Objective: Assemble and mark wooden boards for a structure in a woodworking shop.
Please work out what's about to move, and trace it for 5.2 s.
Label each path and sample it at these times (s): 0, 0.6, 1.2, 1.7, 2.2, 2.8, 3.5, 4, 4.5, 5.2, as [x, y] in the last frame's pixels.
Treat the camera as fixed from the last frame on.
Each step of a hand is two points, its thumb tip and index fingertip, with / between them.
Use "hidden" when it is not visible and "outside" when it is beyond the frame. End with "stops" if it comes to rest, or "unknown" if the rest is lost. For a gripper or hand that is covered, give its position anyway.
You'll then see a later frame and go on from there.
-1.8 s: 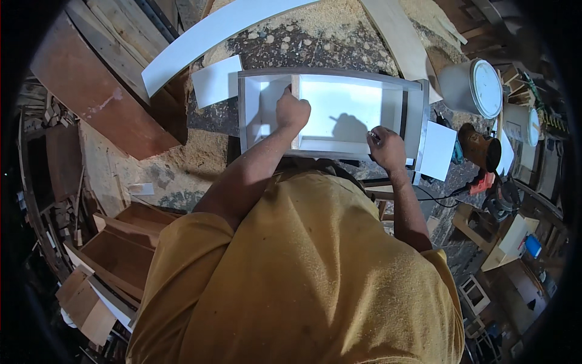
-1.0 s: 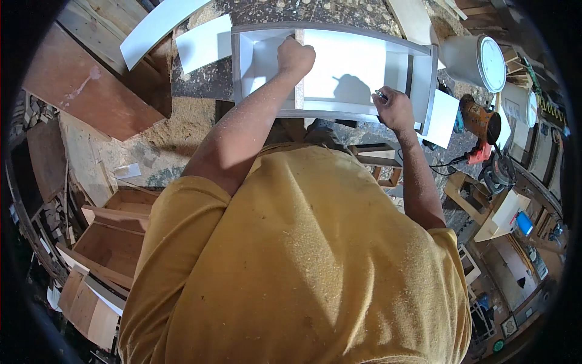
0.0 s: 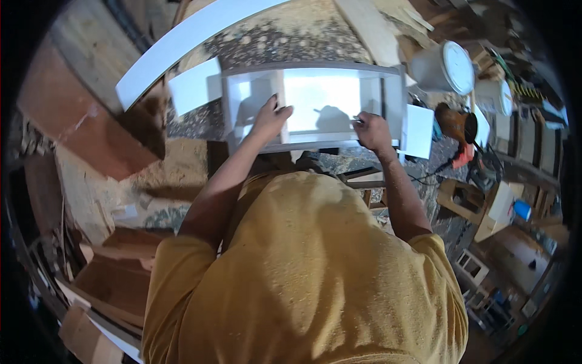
white square divider board: [418, 131] [416, 127] [412, 128] [449, 137] [418, 118] [397, 108] [386, 101] stops
dark marking pen: [358, 121] [421, 139] [425, 139] [465, 165] [441, 149] [416, 137] [401, 125] [396, 124] stops
left hand: [291, 109]/[278, 99] [286, 131]/[270, 117] [290, 122]/[270, 111] [292, 115]/[271, 105] stops
right hand: [354, 122]/[359, 121] [414, 138]/[419, 136] [420, 144]/[419, 144] [454, 157]/[452, 152] [428, 144]/[427, 144] [404, 133]/[408, 141] [391, 125]/[398, 131] stops

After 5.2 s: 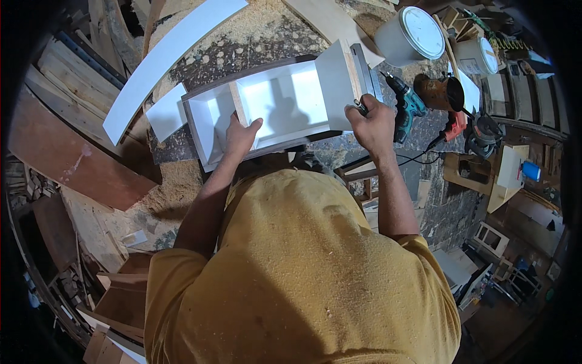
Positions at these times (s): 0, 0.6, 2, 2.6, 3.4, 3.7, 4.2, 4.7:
dark marking pen: [360, 107] [364, 106] [371, 106] [370, 105] [362, 104] [361, 105] [359, 108] [344, 108]
left hand: [259, 122]/[240, 113] [257, 147]/[244, 145] [261, 148]/[252, 142] unknown

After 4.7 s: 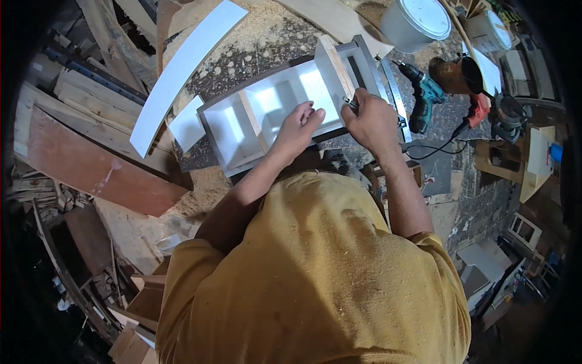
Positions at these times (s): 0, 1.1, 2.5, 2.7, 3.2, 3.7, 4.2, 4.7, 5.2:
white square divider board: [335, 76] [321, 89] [322, 87] [322, 86] [318, 88] [322, 90] [334, 89] [337, 93] [336, 95]
dark marking pen: [350, 104] [343, 133] [379, 90] [350, 129] [344, 128] [368, 84] [321, 62] [323, 69] [323, 74]
left hand: [322, 111]/[310, 106] [328, 82]/[325, 68] [330, 81]/[314, 67] [330, 83]/[314, 66] [330, 85]/[315, 69] [330, 84]/[317, 71] [347, 80]/[328, 76] [348, 86]/[331, 77] [349, 89]/[328, 80]
right hand: [347, 110]/[357, 107] [333, 136]/[339, 112] [361, 93]/[350, 93] [349, 133]/[343, 124] [341, 132]/[343, 127] [348, 88]/[348, 88] [316, 71]/[331, 70] [317, 75]/[333, 73] [318, 80]/[334, 78]

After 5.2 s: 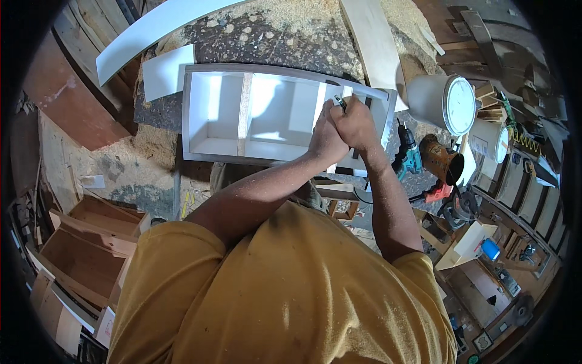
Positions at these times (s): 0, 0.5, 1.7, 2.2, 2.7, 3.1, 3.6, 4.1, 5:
white divider board with raw wood edge: [244, 114] [244, 114] [244, 114] [244, 114] [244, 114] [244, 114] [245, 115] [257, 115] [257, 115]
dark marking pen: [340, 102] [338, 104] [329, 100] [325, 102] [336, 112] [339, 118] [254, 100] [269, 99] [271, 101]
left hand: [354, 130]/[339, 107] [354, 131]/[341, 111] [344, 125]/[332, 110] [342, 126]/[330, 113] [301, 151]/[300, 123] [248, 144]/[236, 128] [214, 118]/[202, 87] [213, 115]/[207, 87] [215, 118]/[207, 89]
right hand: [333, 106]/[346, 110] [333, 108]/[345, 111] [324, 102]/[334, 110] [322, 104]/[332, 107] [321, 115]/[340, 117] [324, 119]/[343, 114] [236, 108]/[264, 106] [258, 108]/[268, 112] [260, 111]/[269, 116]

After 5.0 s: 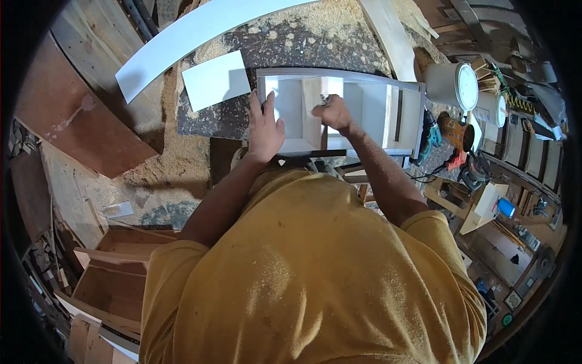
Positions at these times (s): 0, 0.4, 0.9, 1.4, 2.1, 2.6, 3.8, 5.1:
white rectangular divider board: [216, 80] [216, 80] [216, 80] [216, 80] [216, 80] [216, 80] [218, 78] [267, 114]
dark marking pen: [325, 100] [319, 98] [313, 98] [317, 106] [310, 109] [313, 109] [337, 118] [357, 128]
left hand: [280, 120]/[270, 92] [278, 120]/[270, 93] [280, 121]/[269, 94] [312, 157]/[302, 147] [316, 152]/[298, 146] [317, 151]/[301, 148] [214, 73]/[193, 74] [199, 116]/[204, 96]
right hand: [317, 110]/[322, 113] [310, 112]/[317, 113] [303, 107]/[314, 110] [304, 114]/[318, 117] [306, 115]/[314, 114] [306, 114]/[315, 115] [324, 118]/[325, 117] [344, 129]/[332, 116]

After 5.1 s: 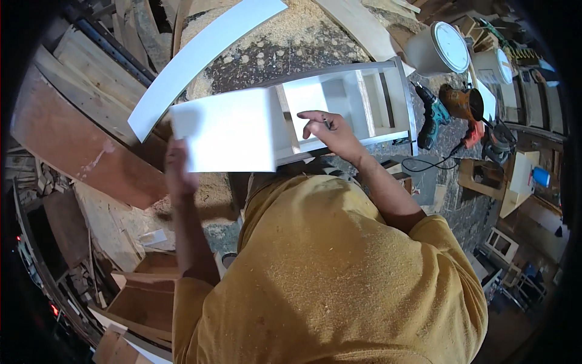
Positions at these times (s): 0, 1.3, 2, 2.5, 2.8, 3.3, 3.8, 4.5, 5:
white rectangular divider board: [224, 130] [344, 103] [338, 101] [333, 105] [328, 107] [331, 108] [326, 110] stops
dark marking pen: [326, 122] [358, 103] [350, 104] [338, 115] [329, 117] [327, 117] [325, 121] [349, 122] [354, 117]
left hand: [182, 144]/[185, 127] [328, 132]/[321, 119] [336, 156]/[332, 140] [324, 138]/[323, 129] [318, 120]/[319, 118] [332, 91]/[327, 95] [329, 95]/[322, 94] [330, 98]/[313, 93] [359, 139]/[349, 112]
right hand: [309, 126]/[302, 118] [354, 112]/[362, 111] [348, 112]/[355, 107] [337, 120]/[347, 116] [330, 122]/[339, 116] [328, 123]/[335, 117] [325, 123]/[330, 118] [343, 126]/[355, 123] [354, 122]/[362, 120]

